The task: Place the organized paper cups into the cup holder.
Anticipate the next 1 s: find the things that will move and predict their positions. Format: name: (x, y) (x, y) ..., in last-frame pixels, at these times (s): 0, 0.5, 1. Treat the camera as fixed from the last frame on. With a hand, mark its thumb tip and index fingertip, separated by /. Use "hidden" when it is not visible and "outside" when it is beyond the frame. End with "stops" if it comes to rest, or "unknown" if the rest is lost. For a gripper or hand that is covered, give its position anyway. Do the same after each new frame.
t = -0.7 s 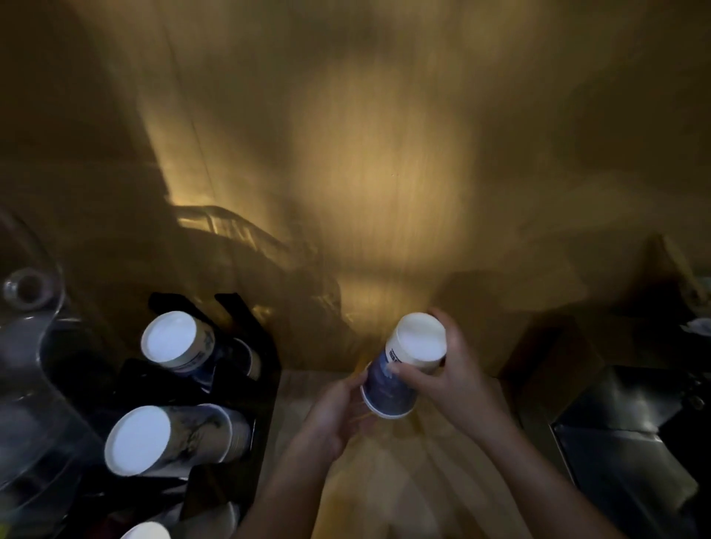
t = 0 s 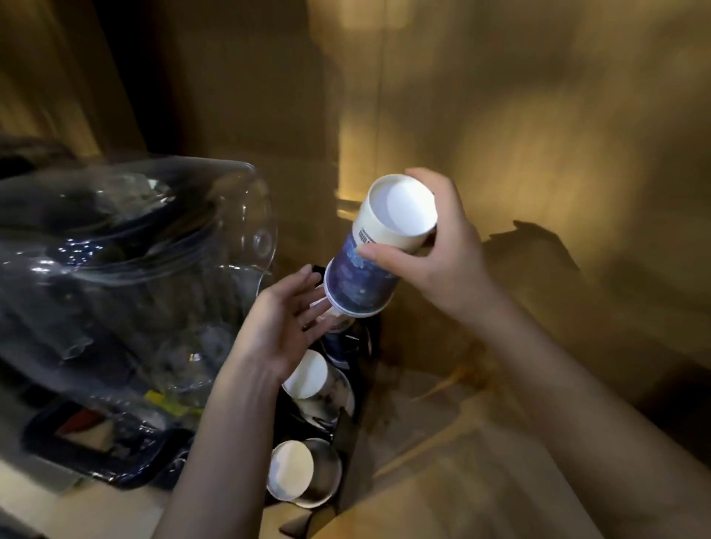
stack of blue and white paper cups: (380, 246) (334, 288) (332, 307)
left hand: (314, 271)/(328, 280) (306, 280)/(319, 281) (327, 304)/(317, 275)
right hand: (360, 248)/(401, 174) (310, 301)/(335, 236) (331, 314)/(340, 271)

